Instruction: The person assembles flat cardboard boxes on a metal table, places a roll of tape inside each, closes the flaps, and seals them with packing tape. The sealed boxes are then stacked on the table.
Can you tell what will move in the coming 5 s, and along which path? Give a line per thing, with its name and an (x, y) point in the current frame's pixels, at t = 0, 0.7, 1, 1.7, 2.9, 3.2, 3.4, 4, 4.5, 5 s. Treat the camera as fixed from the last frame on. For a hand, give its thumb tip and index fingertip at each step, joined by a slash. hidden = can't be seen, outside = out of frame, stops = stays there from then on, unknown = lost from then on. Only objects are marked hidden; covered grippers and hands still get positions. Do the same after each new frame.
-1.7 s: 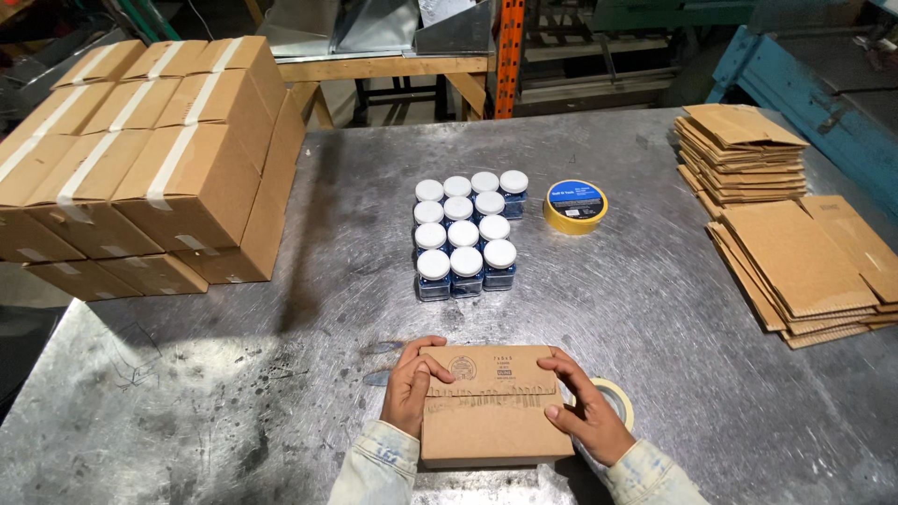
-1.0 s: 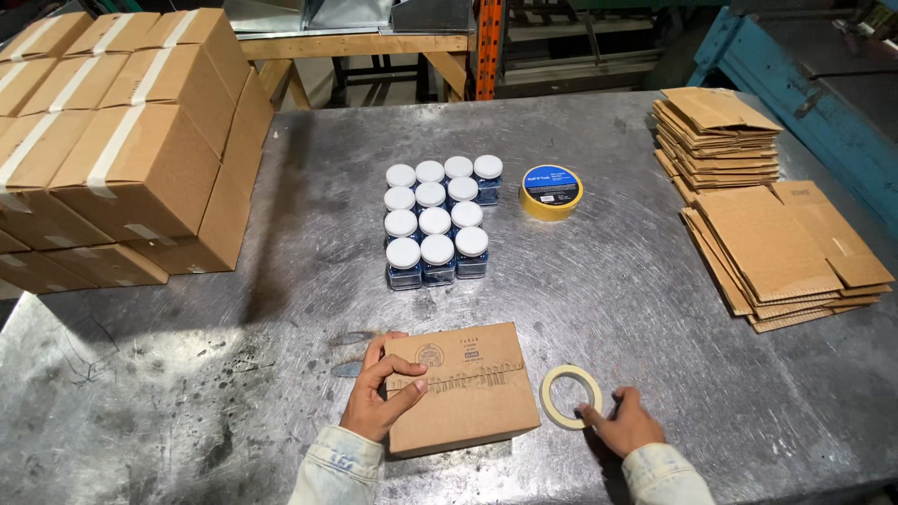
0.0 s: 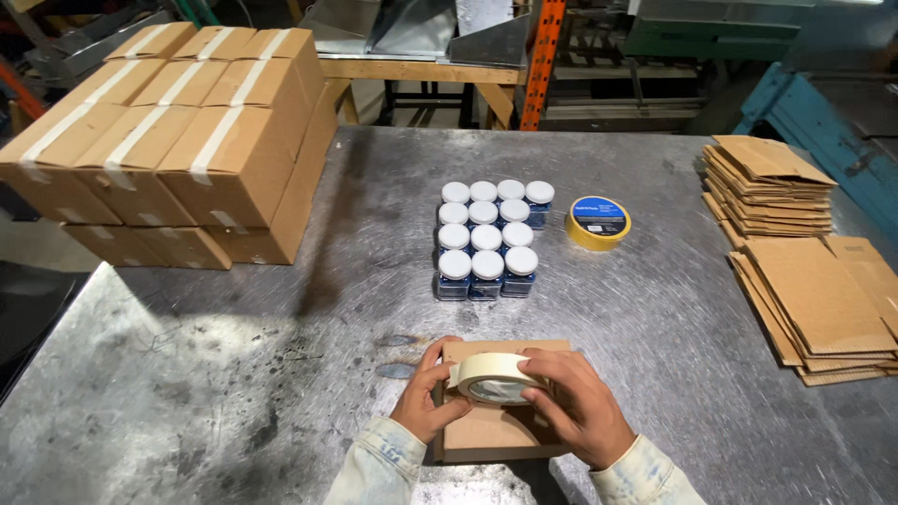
small cardboard box: (502, 410) (502, 406) (501, 407) (496, 407) (498, 406) (503, 402) (509, 395) (508, 394) (508, 395) (494, 393)
cream masking tape roll: (501, 379) (500, 372) (500, 371) (515, 368) (507, 371) (520, 365) (595, 366) (623, 386) (596, 391) (591, 393)
left hand: (470, 400)/(474, 377) (468, 401)/(469, 377) (453, 381)/(458, 385) (422, 375)/(421, 386) (479, 424)/(465, 338) (482, 409)/(469, 332) (482, 408)/(477, 342) (481, 408)/(475, 340) (483, 410)/(490, 351) (595, 379)/(567, 363)
right hand: (527, 395)/(523, 362) (526, 391)/(529, 357) (524, 390)/(526, 354) (538, 378)/(543, 334) (527, 381)/(522, 345) (540, 377)/(529, 336) (590, 351)/(578, 345) (598, 375)/(596, 375) (576, 383)/(568, 378) (573, 383)/(569, 380)

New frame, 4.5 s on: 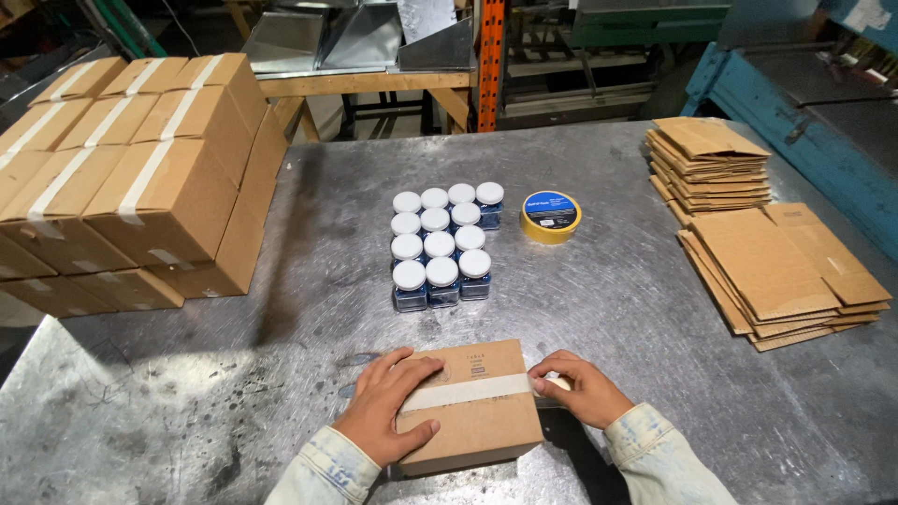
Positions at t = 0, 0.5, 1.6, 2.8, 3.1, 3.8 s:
cream masking tape roll: (553, 389) (551, 391) (568, 420) (573, 431) stops
left hand: (436, 425)/(440, 364) (549, 378)/(524, 364) (526, 384)/(518, 371) (418, 388)/(379, 356) (390, 388)/(387, 361) (379, 388)/(391, 374)
right hand: (533, 382)/(527, 379) (532, 383)/(529, 380) (570, 391)/(567, 391) (489, 382)/(515, 342) (518, 375)/(516, 345) (522, 378)/(508, 366)

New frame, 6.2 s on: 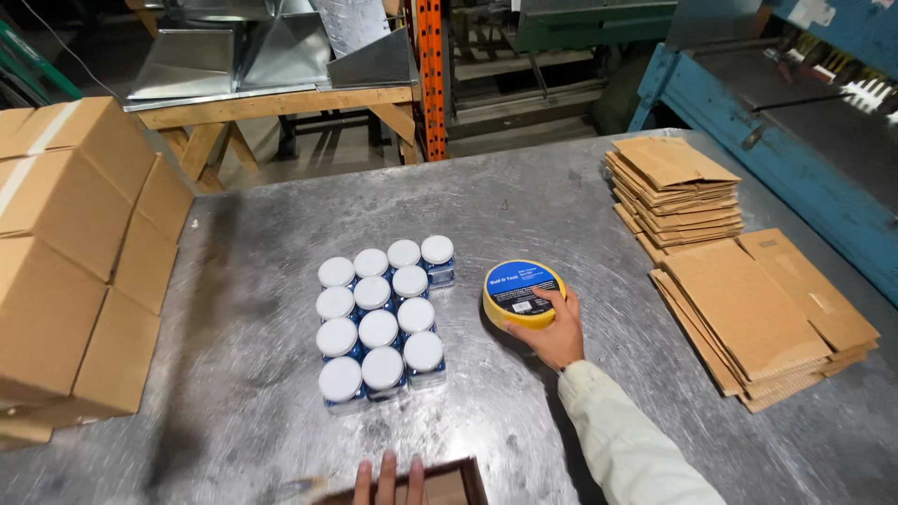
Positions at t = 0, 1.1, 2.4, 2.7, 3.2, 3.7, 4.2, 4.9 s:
small cardboard box: (428, 488) outside outside outside outside outside outside outside
yellow tape roll with blue label: (522, 295) outside outside outside hidden hidden hidden hidden
left hand: outside/(416, 458) outside/(315, 503) outside outside/(342, 503) outside outside outside outside
right hand: (508, 329)/(532, 294) outside outside outside outside outside outside outside/(453, 500)

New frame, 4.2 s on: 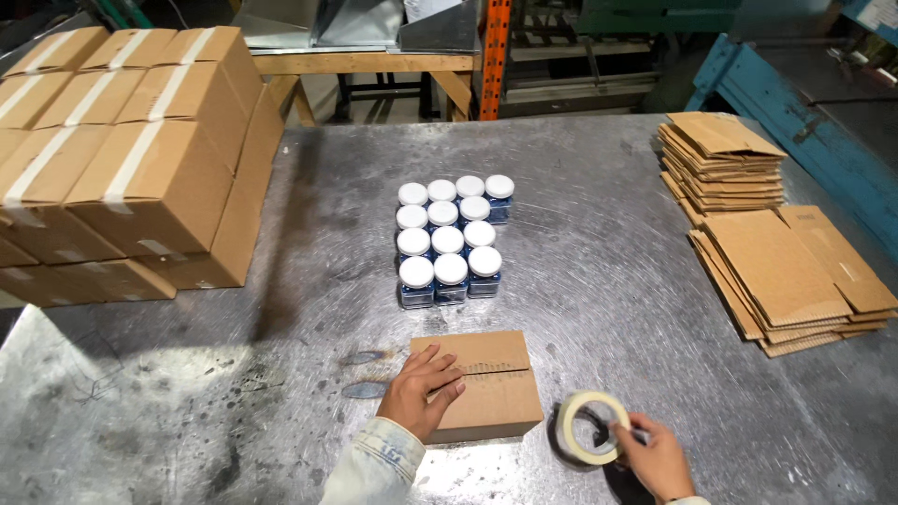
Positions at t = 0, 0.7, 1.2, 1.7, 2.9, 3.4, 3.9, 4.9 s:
cream masking tape roll: (592, 428) (481, 362) (474, 364) (470, 362) (481, 368) (477, 362) (551, 357) (550, 369)
left hand: (462, 387)/(464, 371) (461, 387)/(459, 384) (431, 366)/(438, 353) (431, 365)/(428, 367) (417, 369)/(412, 377) (458, 424)/(446, 324) (452, 408)/(436, 326) (447, 397)/(449, 335)
right hand: (613, 424)/(616, 420) (503, 384)/(507, 348) (496, 382)/(506, 339) (491, 384)/(498, 342) (506, 371)/(503, 358) (500, 366)/(494, 356) (555, 350)/(533, 346) (532, 364)/(531, 362)

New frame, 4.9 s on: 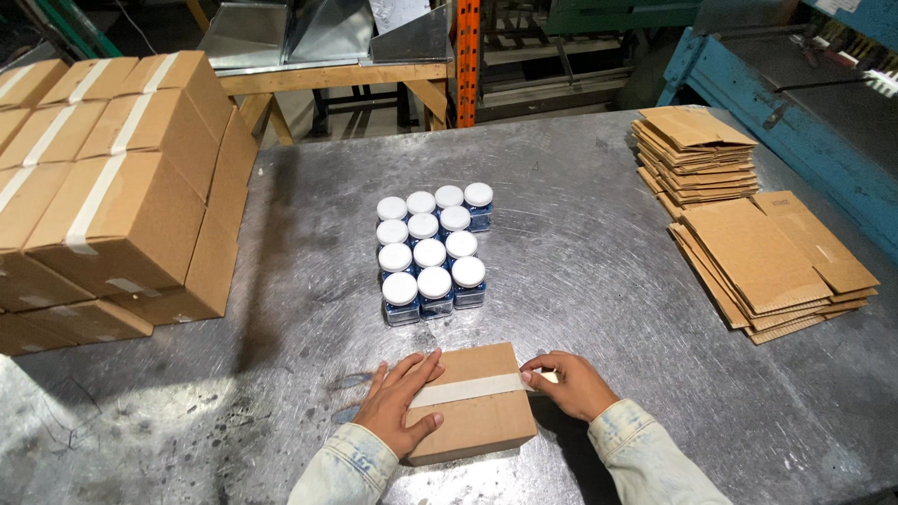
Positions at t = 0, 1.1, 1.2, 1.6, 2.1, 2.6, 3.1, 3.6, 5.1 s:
cream masking tape roll: (543, 380) (545, 387) (546, 386) (551, 387) (562, 394) (574, 421) (579, 412) stops
left hand: (441, 418)/(438, 354) (521, 373)/(515, 377) (518, 372)/(513, 375) (515, 370)/(514, 373) (524, 382)/(519, 370) (517, 374)/(525, 356) (477, 377)/(449, 332) (419, 386)/(400, 352) (399, 393)/(397, 364)
right hand: (525, 375)/(524, 372) (526, 383)/(526, 382) (529, 382)/(530, 382) (533, 386)/(531, 383) (551, 389)/(550, 388) (581, 380)/(581, 380) (505, 377)/(523, 341) (509, 369)/(512, 340) (522, 378)/(523, 349)

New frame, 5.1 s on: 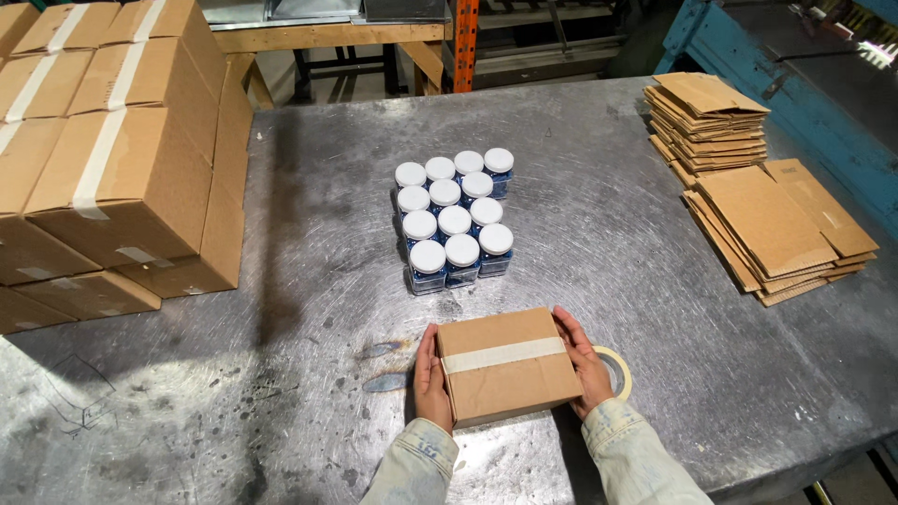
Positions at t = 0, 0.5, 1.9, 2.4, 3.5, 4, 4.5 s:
small cardboard box: (505, 366) (504, 349) outside outside outside outside outside
left hand: (435, 359)/(430, 331) (424, 341)/(420, 331) unknown
right hand: (559, 340)/(555, 313) (566, 309)/(536, 315) outside outside outside outside outside

